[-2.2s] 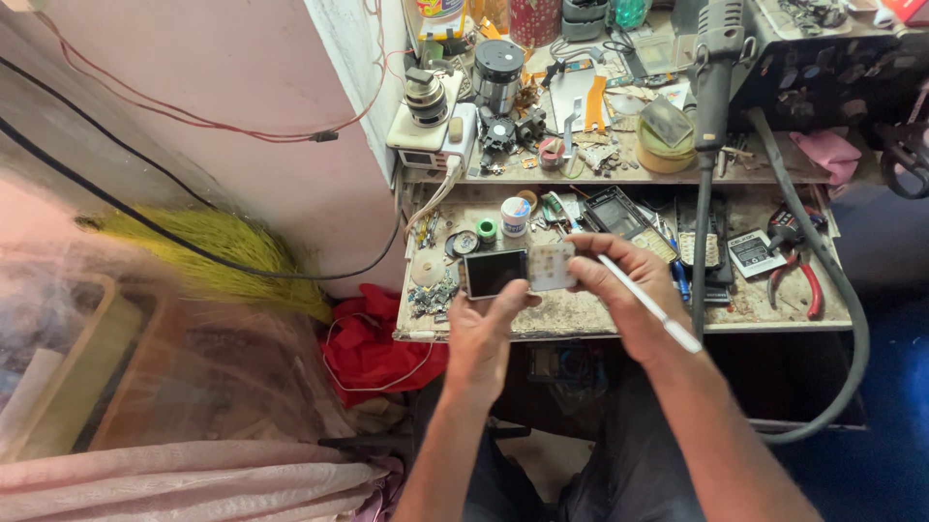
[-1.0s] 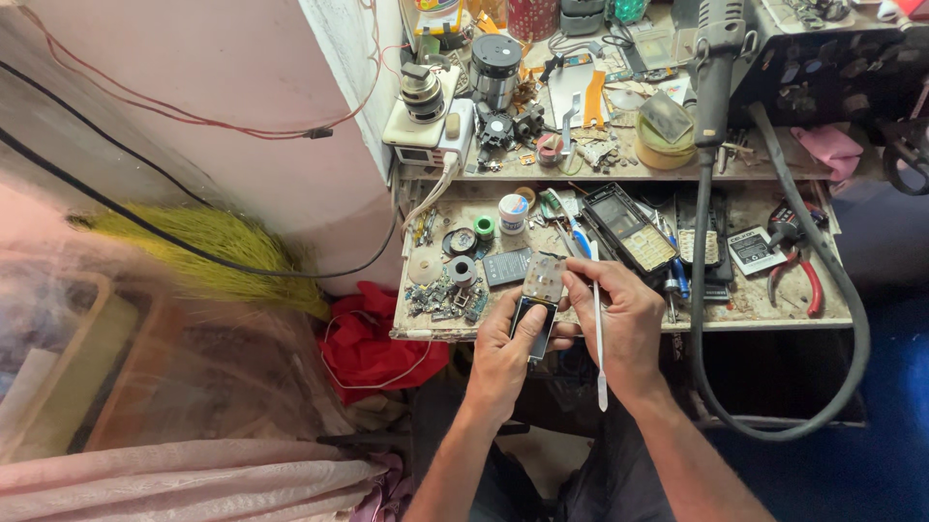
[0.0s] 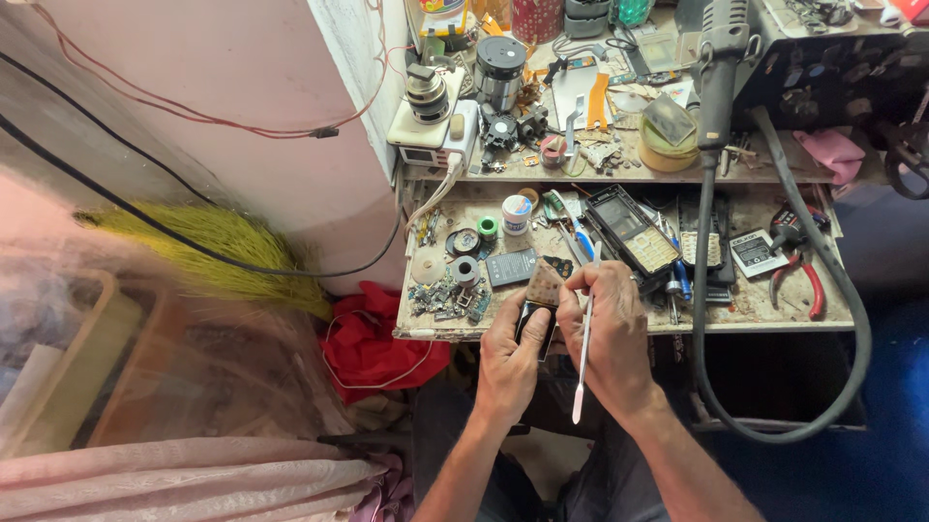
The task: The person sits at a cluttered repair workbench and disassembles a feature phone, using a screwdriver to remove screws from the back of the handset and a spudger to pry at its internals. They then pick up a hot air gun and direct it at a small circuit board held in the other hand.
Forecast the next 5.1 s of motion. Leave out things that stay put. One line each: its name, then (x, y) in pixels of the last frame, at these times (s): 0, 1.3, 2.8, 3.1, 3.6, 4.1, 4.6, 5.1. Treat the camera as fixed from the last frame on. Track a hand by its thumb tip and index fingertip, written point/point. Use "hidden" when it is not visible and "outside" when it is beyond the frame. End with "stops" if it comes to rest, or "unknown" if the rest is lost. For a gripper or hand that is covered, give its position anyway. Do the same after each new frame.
blue phone circuit board with screen: (540, 309) (526, 298) (633, 277) (583, 306) (545, 307) stops
white keypad membrane: (546, 284) (589, 271) (637, 243) stops
metal spudger: (585, 352) (645, 355) (681, 365) (627, 390) (555, 389) (648, 378) (585, 270) (582, 285)
left hand: (543, 311)/(546, 286) (526, 304)/(527, 282) (511, 278)/(518, 251) (504, 245)/(511, 221) (488, 317)/(480, 312) (506, 363)/(504, 343) (498, 388)/(498, 366) (500, 392)/(500, 370)
right hand: (563, 290)/(578, 285) (617, 293)/(635, 292) (642, 330)/(663, 301) (593, 355)/(618, 329) (530, 358)/(571, 339) (631, 331)/(630, 309) (587, 308)/(621, 329) (603, 302)/(622, 304)

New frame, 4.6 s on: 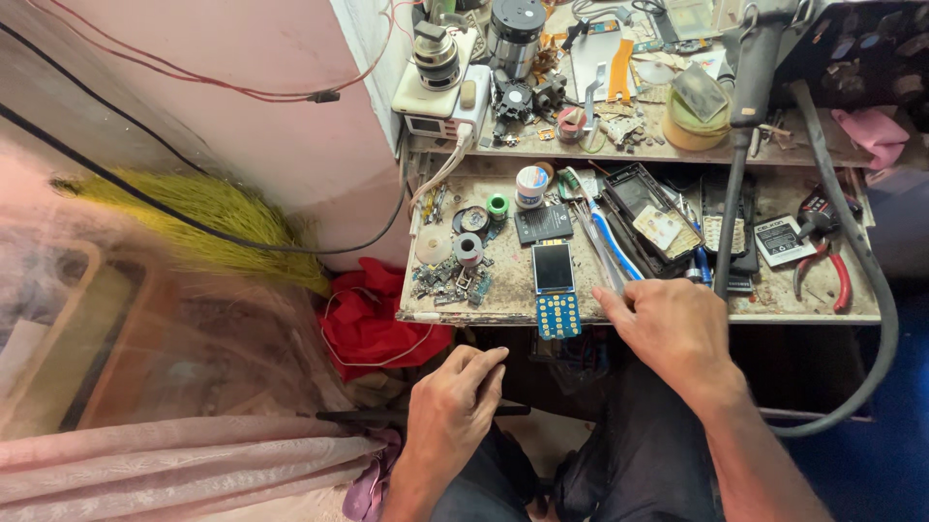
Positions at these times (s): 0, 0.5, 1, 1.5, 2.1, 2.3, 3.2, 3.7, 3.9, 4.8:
white keypad membrane: (659, 228) (659, 228) (659, 228) (659, 228) (659, 228) (659, 228) (688, 223) (757, 246) (754, 244) hidden
metal spudger: (598, 252) (596, 271) stops
metal tweezers: (607, 258) (607, 258) (604, 251) (624, 252) (619, 454) (569, 433) (516, 423) (533, 413) (525, 411) (525, 391)
phone front housing with keypad: (650, 213) (650, 213) (650, 213) (650, 213) (650, 213) (650, 213) (684, 209) (765, 235) stops
black phone back housing: hidden hidden hidden hidden hidden hidden (636, 226) (636, 226) (636, 226) (777, 235)
left hand: (502, 372)/(503, 350) (504, 375)/(505, 354) (503, 382)/(504, 361) (493, 377)/(494, 357) (592, 447)/(585, 425) (563, 438)/(555, 427) (520, 418)/(524, 402) (526, 416)/(532, 399) (520, 414)/(526, 397) (519, 398)/(524, 380)
right hand: (596, 292)/(630, 314) (613, 285)/(632, 288) (610, 284)/(627, 284) (659, 248)/(678, 260) (629, 428)/(646, 409) (685, 361)/(691, 349) (681, 248)/(733, 205) (744, 266)/(807, 243) (740, 263)/(799, 240) (766, 260)/(823, 243)

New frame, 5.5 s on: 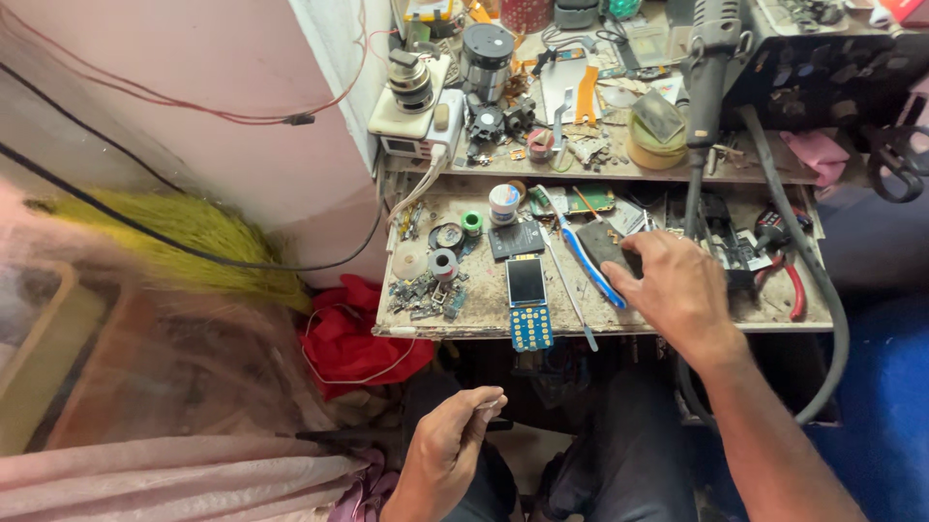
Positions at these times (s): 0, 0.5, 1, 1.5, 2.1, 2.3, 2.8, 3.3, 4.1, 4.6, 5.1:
metal tweezers: (489, 403) (481, 404) (474, 406) (471, 407) (387, 364) (397, 348) (404, 335) (407, 334) (412, 333) (417, 345) (462, 288)
grey rectangular block: (605, 249) (612, 240) (531, 277) stops
hot air gun: (710, 65) (710, 65) (710, 65) (710, 65) (710, 65) (710, 65) (710, 65) (710, 65) (710, 65) (711, 56) outside
left hand: (491, 412)/(495, 393) (482, 414)/(486, 394) (476, 415)/(480, 394) (470, 417)/(476, 394) (412, 369)/(425, 349) (419, 359)/(432, 340) (428, 341)/(439, 327) (429, 341)/(441, 329) (434, 342)/(444, 329) (438, 348)/(453, 343) (494, 293)/(507, 279)
right hand: (606, 267)/(630, 246) (612, 263)/(640, 226) (543, 300)/(543, 251) (551, 297)/(557, 240) (910, 126)/(920, 113) (892, 74)/outside (907, 63)/(927, 73) (776, 131)/(813, 127) (778, 139)/(807, 107) (690, 105)/(728, 89) (752, 72)/(756, 52)

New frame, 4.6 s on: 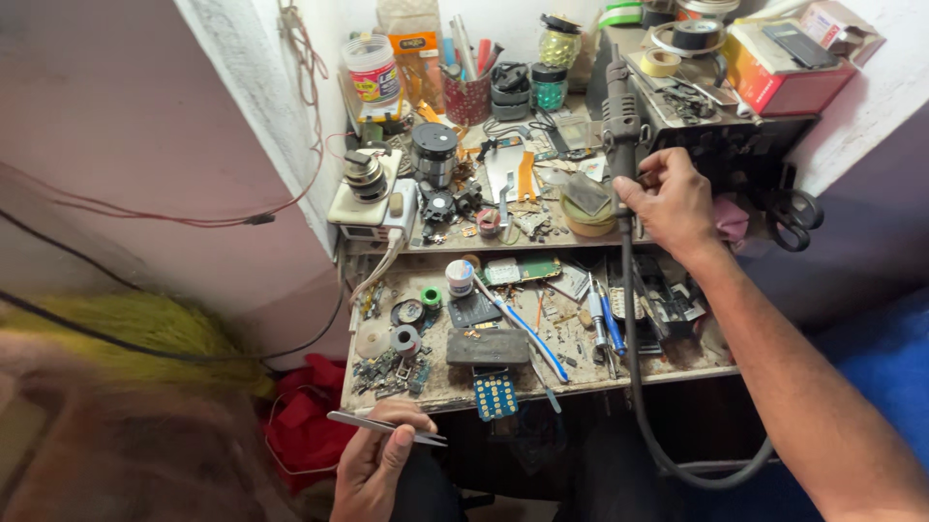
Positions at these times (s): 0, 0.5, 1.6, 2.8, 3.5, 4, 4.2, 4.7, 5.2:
metal tweezers: (386, 426) (426, 365) (621, 440) (441, 415) (445, 416) stops
hot air gun: (623, 142) (639, 105) (657, 432) (551, 343) (549, 342) stops
left hand: (407, 428)/(423, 420) (457, 366)/(468, 351) (662, 460)/(678, 463) (463, 426)/(457, 411) stops
right hand: (616, 179)/(644, 164) (655, 156)/(656, 138) (682, 490)/(697, 462) (557, 323)/(578, 313) (550, 325)/(570, 317) (547, 324)/(570, 316) stops

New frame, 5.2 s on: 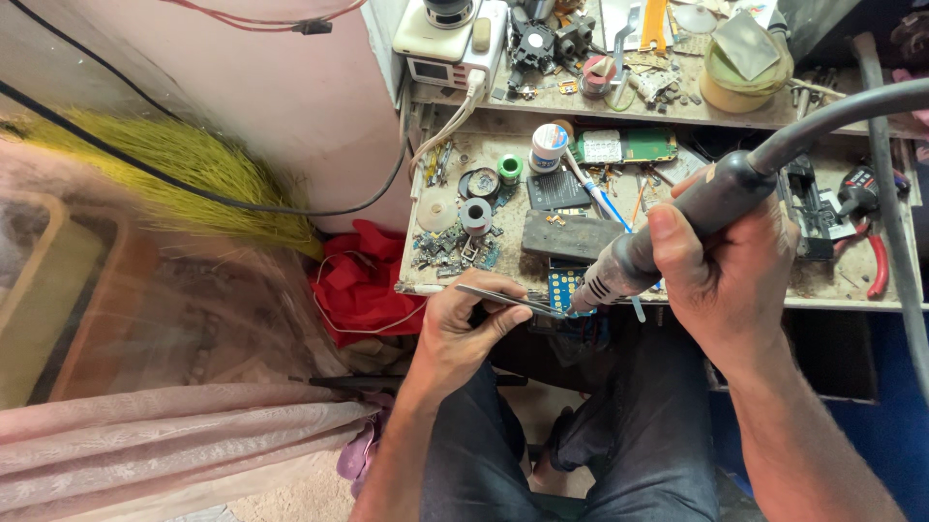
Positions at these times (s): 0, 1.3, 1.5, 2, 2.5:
right hand: (656, 214)/(685, 208) (657, 204)/(688, 201) (655, 203)/(684, 204) (654, 196)/(678, 201) (654, 193)/(678, 198)

